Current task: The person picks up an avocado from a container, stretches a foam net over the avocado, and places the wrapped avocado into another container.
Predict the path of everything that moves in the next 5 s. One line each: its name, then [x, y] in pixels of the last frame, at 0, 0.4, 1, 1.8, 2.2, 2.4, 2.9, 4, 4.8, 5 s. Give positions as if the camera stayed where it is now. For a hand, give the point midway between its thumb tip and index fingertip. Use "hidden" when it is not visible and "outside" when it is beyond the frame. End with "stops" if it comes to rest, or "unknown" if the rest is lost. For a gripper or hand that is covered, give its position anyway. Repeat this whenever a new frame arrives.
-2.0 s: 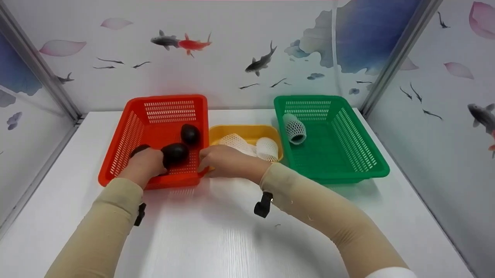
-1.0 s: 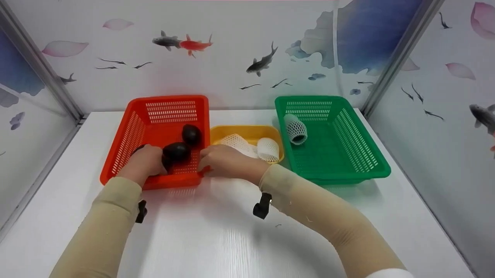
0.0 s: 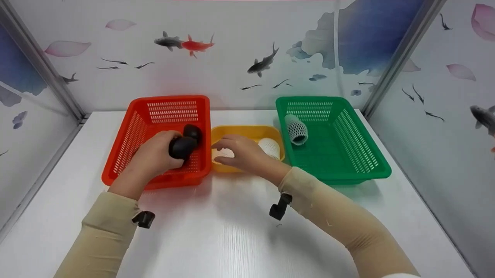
dark avocado: [182, 148] [199, 152] [222, 160] [244, 172] [248, 180] [247, 182] [248, 183] stops
white foam net sleeve: [226, 155] [226, 155] [226, 155] [226, 155] [226, 155] [226, 155] [226, 155] [226, 155] [226, 155] [242, 155]
left hand: [188, 152] [205, 154] [225, 161] [246, 175] [253, 175] [253, 177] [249, 184] [247, 183] [247, 171] [245, 167]
right hand: [218, 156] [223, 153] [237, 161] [255, 174] [254, 179] [256, 181] [254, 182] [257, 183] [257, 165] [255, 163]

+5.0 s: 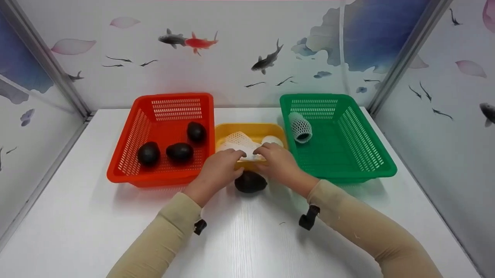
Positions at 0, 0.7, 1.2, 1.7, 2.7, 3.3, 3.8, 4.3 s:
white foam net sleeve: [244, 152] [245, 154] [247, 153] [253, 158] [253, 168] [255, 175] [256, 179] [261, 189]
left hand: [249, 164] [245, 160] [244, 157] [244, 158] [249, 162] [259, 167] [259, 170] [254, 174]
right hand: [258, 161] [259, 157] [263, 152] [272, 150] [264, 165] [264, 171] [268, 179] [274, 190]

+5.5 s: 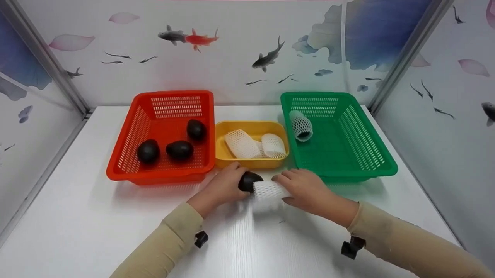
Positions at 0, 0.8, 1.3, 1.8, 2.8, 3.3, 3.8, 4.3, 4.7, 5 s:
dark avocado: [250, 181] [245, 176] [240, 169] [244, 171] [251, 171] [253, 171] [257, 173] stops
white foam net sleeve: [270, 192] [276, 176] [282, 167] [279, 168] [270, 169] stops
left hand: [254, 183] [252, 176] [246, 172] [250, 173] [257, 173] [259, 173] [262, 174] [261, 172] stops
right hand: [282, 191] [287, 176] [292, 169] [289, 169] [274, 169] [268, 171] [264, 173] [260, 172] [264, 171] [267, 170]

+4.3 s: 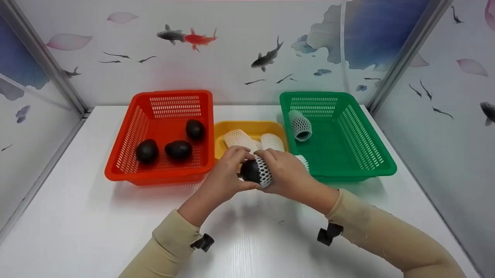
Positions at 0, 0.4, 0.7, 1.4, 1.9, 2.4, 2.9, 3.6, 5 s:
dark avocado: [254, 171] [254, 169] [256, 170] [260, 169] [263, 169] [264, 171] [266, 173] [260, 176] [258, 151]
white foam net sleeve: [265, 171] [265, 169] [267, 169] [269, 169] [269, 169] [266, 170] [267, 173] [262, 175] [258, 144]
left hand: [260, 172] [259, 172] [259, 171] [252, 170] [256, 170] [260, 170] [253, 168] [259, 159] [245, 147]
right hand: [260, 172] [263, 170] [267, 170] [269, 169] [266, 170] [262, 171] [262, 174] [258, 175] [271, 156]

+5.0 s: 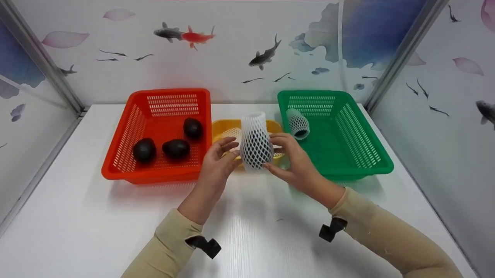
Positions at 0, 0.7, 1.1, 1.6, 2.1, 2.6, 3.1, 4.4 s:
dark avocado: [256, 149] [259, 148] [272, 146] [301, 132] [312, 119] [317, 122] [323, 124] [318, 124]
white foam net sleeve: [256, 143] [255, 142] [268, 140] [295, 128] [309, 116] [315, 120] [322, 121] [318, 122]
left hand: [242, 145] [252, 150] [266, 147] [295, 159] [305, 177] [304, 174] [305, 173] [310, 172]
right hand: [269, 154] [268, 151] [273, 144] [301, 131] [315, 118] [318, 120] [327, 116] [323, 117]

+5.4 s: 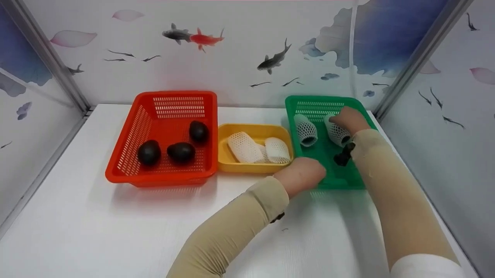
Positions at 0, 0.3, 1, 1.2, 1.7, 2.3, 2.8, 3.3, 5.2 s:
left hand: [317, 181] [317, 184] [304, 174] [288, 172] [253, 163] [214, 151] [199, 135] [175, 124] [168, 161]
right hand: [338, 118] [336, 119] [318, 123] [307, 130] [275, 143] [227, 167] [210, 180] stops

